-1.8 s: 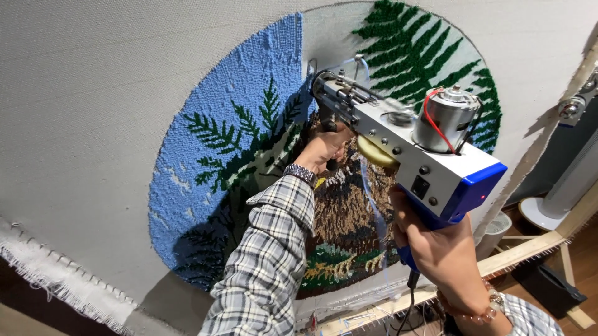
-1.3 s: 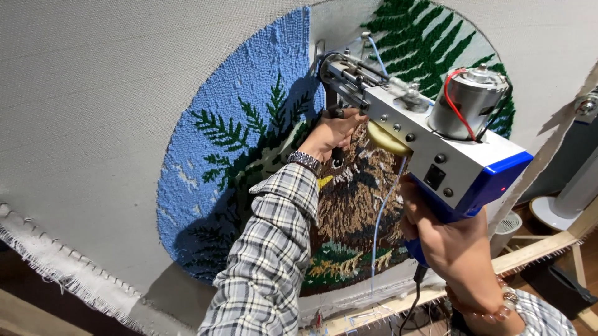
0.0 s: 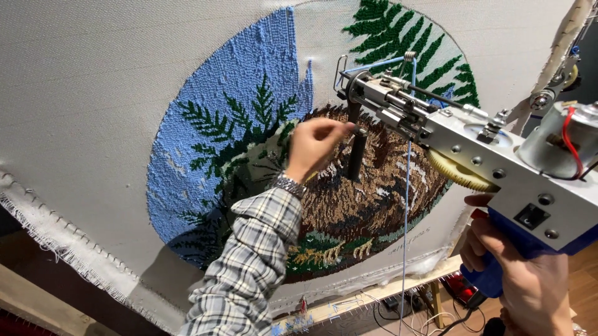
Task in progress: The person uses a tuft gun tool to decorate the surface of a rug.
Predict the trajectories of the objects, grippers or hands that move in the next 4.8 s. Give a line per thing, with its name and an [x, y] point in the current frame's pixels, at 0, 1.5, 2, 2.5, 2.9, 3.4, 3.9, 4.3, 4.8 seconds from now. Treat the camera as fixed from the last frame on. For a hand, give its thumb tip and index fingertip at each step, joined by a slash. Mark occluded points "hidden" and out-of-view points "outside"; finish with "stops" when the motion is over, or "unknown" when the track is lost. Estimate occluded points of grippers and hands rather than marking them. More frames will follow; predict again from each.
silver and blue tufting gun: [500, 170] [439, 186] [438, 184] [439, 191] [422, 180] [385, 182] [396, 174] [402, 172] [402, 177]
left hand: [347, 128]/[351, 128] [366, 169]/[367, 171] [365, 170]/[366, 168] [371, 175]/[370, 172] [363, 166]/[363, 166] [342, 155]/[332, 171] [346, 151]/[342, 154] [349, 148]/[351, 151] [345, 151]/[347, 158]
right hand: [475, 223]/[464, 200] [424, 231]/[425, 218] [420, 229]/[421, 218] [427, 247]/[426, 221] [412, 237]/[411, 225] [376, 230]/[382, 209] [375, 216]/[377, 211] [381, 216]/[380, 212] [389, 241]/[397, 205]

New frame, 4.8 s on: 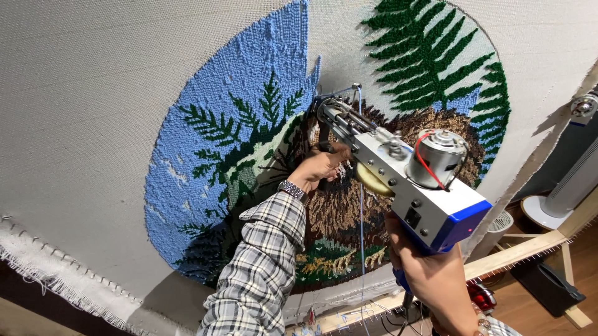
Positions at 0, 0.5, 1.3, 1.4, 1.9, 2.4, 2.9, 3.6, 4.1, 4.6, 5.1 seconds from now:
silver and blue tufting gun: [408, 183] [415, 172] [418, 163] [421, 163] [430, 160] [449, 152] [479, 156] [567, 213] [503, 218] [482, 208] [445, 196]
left hand: [348, 154]/[350, 162] [355, 142]/[354, 147] [352, 133]/[359, 152] [353, 133]/[361, 140] [356, 131]/[357, 147] [364, 119]/[374, 122] [384, 129]/[389, 129] [417, 186]/[432, 176] [398, 194]/[407, 190] [386, 187]/[392, 185] [371, 170]/[367, 174]
right hand: [397, 252]/[404, 214] [403, 248]/[411, 203] [405, 232]/[406, 201] [405, 231]/[407, 194] [407, 226]/[405, 204] [425, 219]/[420, 189] [455, 226]/[457, 196] [536, 274]/[512, 258] [481, 270]/[475, 262] [464, 266]/[454, 249] [431, 261]/[433, 242]

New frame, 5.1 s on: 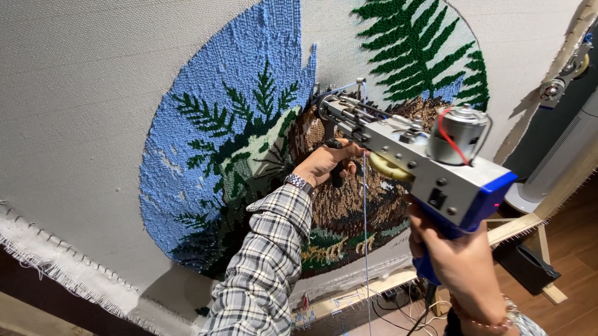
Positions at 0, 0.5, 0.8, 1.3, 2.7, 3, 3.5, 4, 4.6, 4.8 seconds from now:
silver and blue tufting gun: [425, 166] [394, 169] [394, 170] [402, 161] [411, 155] [412, 153] [430, 146] [449, 124] [505, 138] [524, 156]
left hand: [358, 147]/[354, 151] [340, 136]/[344, 147] [338, 139]/[344, 141] [340, 129]/[345, 140] [344, 126]/[339, 145] [344, 124]/[343, 135] [349, 115]/[356, 128] [359, 96]/[370, 98] [387, 132]/[394, 138] [395, 144]/[407, 143]
right hand: [412, 222]/[414, 207] [380, 213]/[383, 199] [391, 235]/[410, 212] [388, 217]/[395, 193] [400, 222]/[397, 196] [397, 215]/[396, 193] [410, 202]/[406, 186] [424, 184]/[419, 172] [487, 207]/[464, 205] [497, 213]/[473, 202]

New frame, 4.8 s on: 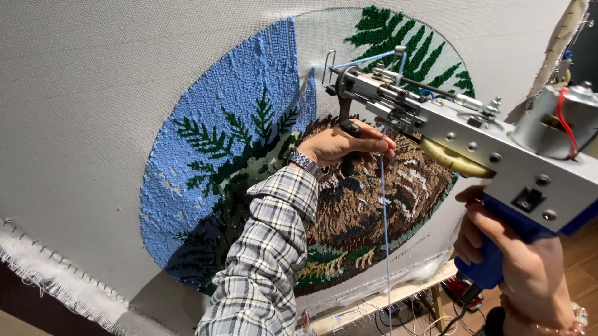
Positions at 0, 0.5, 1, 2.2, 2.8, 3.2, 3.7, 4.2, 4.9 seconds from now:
silver and blue tufting gun: [500, 159] [473, 181] [439, 178] [379, 167] [388, 167] [393, 164] [400, 160] [403, 156] [409, 151]
left hand: [383, 149]/[395, 148] [362, 166]/[378, 159] [356, 174]/[362, 171] [328, 154]/[330, 156] [333, 144]/[339, 150] [338, 144]/[343, 141] [338, 136]/[348, 147] [338, 136]/[342, 147] [339, 127]/[344, 141]
right hand: [477, 212]/[456, 202] [456, 232]/[441, 215] [429, 227]/[422, 214] [368, 222]/[372, 211] [374, 219]/[376, 203] [380, 217]/[381, 197] [387, 219]/[385, 195] [389, 212]/[389, 185] [396, 215]/[394, 197]

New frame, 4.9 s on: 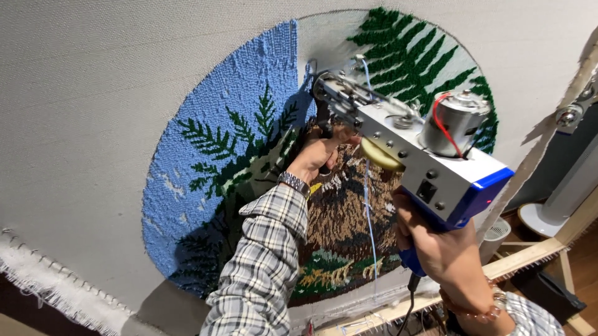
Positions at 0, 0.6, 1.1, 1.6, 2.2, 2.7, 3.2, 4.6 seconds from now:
silver and blue tufting gun: [418, 157] [428, 145] [489, 159] [534, 197] [506, 217] [498, 224] [480, 216] [404, 179]
left hand: [347, 133]/[352, 147] [352, 117]/[365, 123] [367, 166]/[391, 137] [398, 176]/[417, 166] [314, 129]/[312, 121] [355, 171]/[352, 156] [387, 187]/[393, 185] [346, 157]/[351, 161]
right hand: [404, 222]/[402, 203] [412, 202]/[409, 187] [470, 216]/[445, 202] [514, 247]/[491, 232] [487, 261]/[476, 248] [482, 269]/[461, 251] [463, 266]/[450, 242] [389, 227]/[389, 218]

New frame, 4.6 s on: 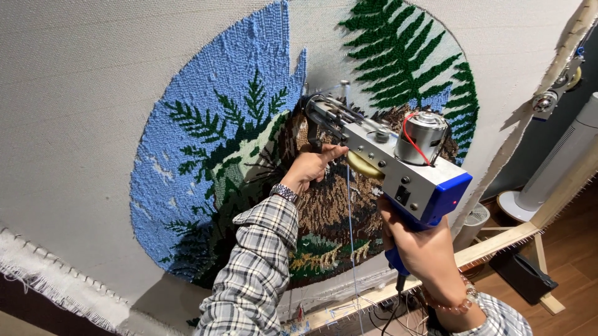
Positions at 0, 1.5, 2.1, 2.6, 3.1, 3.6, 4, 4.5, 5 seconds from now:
silver and blue tufting gun: [397, 168] [414, 155] [418, 148] [420, 147] [431, 138] [459, 140] [519, 159] [537, 192] [537, 219]
left hand: [340, 146]/[344, 151] [337, 150]/[335, 149] [345, 127]/[341, 148] [334, 143]/[335, 145] [348, 112]/[351, 113] [357, 138]/[372, 117] [394, 151]/[410, 133] [408, 179]/[417, 169] [400, 211]/[410, 209]
right hand: [383, 215]/[383, 207] [396, 208]/[392, 205] [399, 202]/[396, 187] [399, 201]/[399, 195] [411, 197]/[404, 184] [437, 201]/[435, 185] [495, 215]/[480, 215] [517, 250]/[489, 225] [526, 275]/[492, 250]

